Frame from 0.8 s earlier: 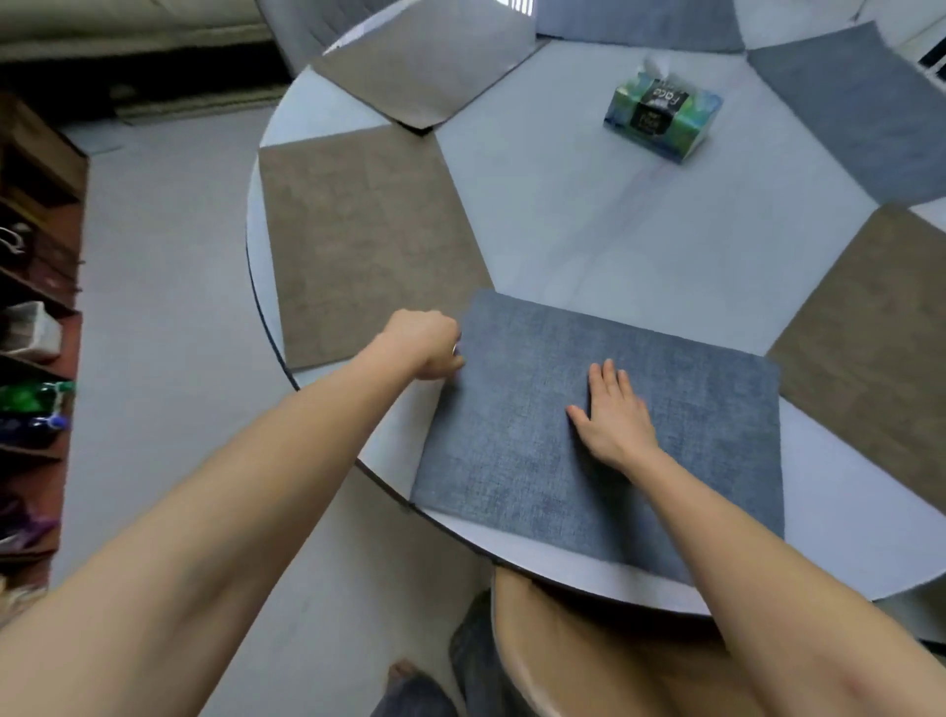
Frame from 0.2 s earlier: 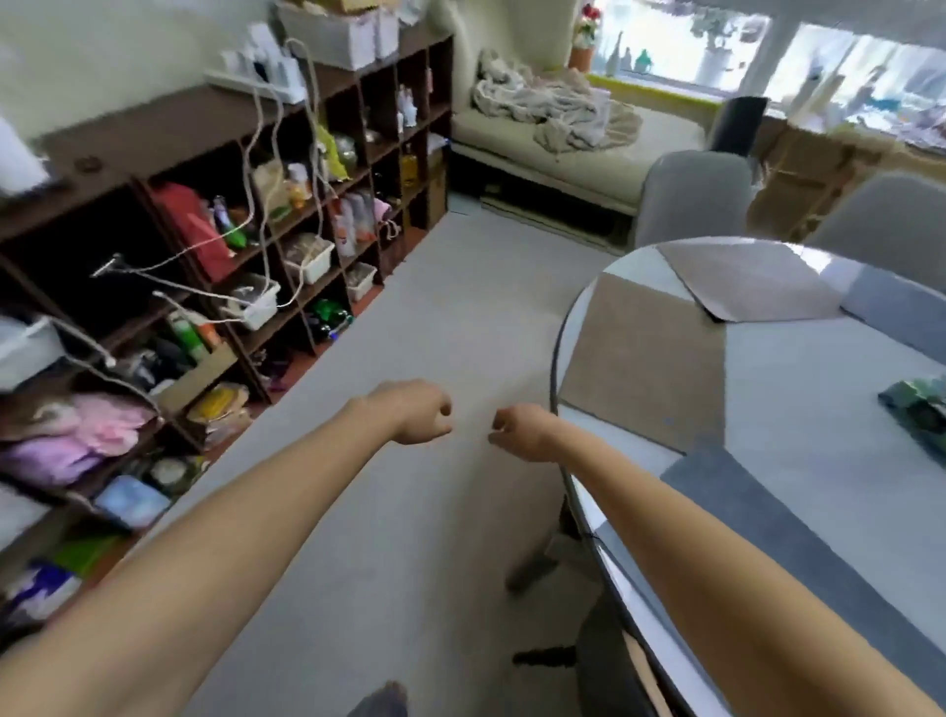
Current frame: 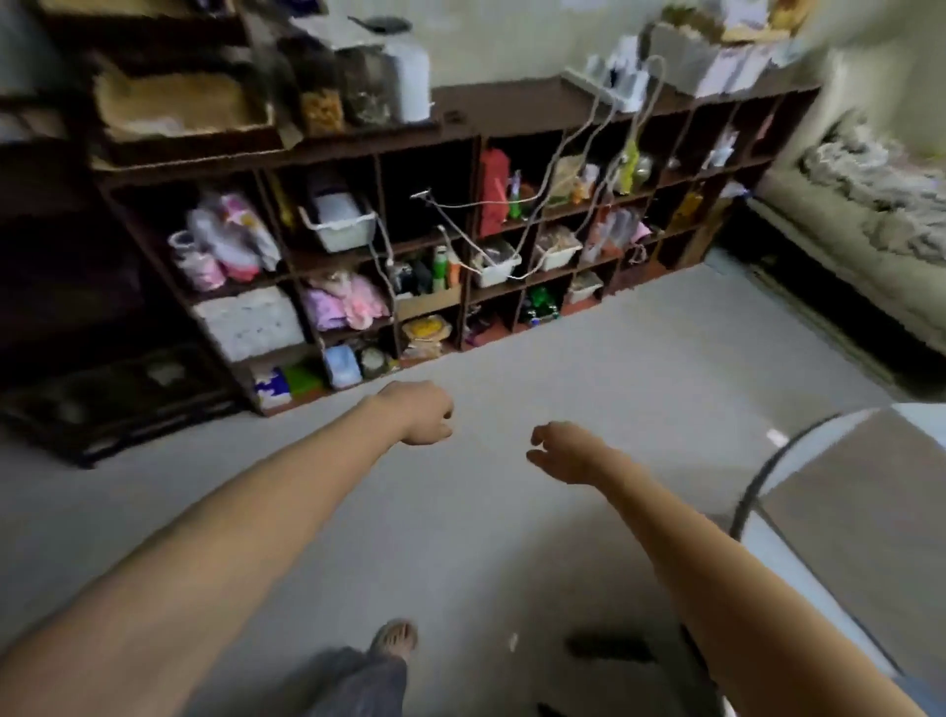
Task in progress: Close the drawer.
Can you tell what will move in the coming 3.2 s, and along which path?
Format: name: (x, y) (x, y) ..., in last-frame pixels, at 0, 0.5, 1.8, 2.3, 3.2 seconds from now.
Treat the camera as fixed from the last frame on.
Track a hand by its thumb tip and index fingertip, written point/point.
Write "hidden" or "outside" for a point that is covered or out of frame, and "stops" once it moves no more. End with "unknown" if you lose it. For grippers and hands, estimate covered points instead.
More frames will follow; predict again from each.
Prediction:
dark wooden drawer: (62, 303) (62, 303) (130, 332) (126, 330) (131, 317)
left hand: (448, 425)/(440, 419) outside outside outside outside
right hand: (529, 448)/(534, 438) (76, 487)/(110, 473) outside outside outside

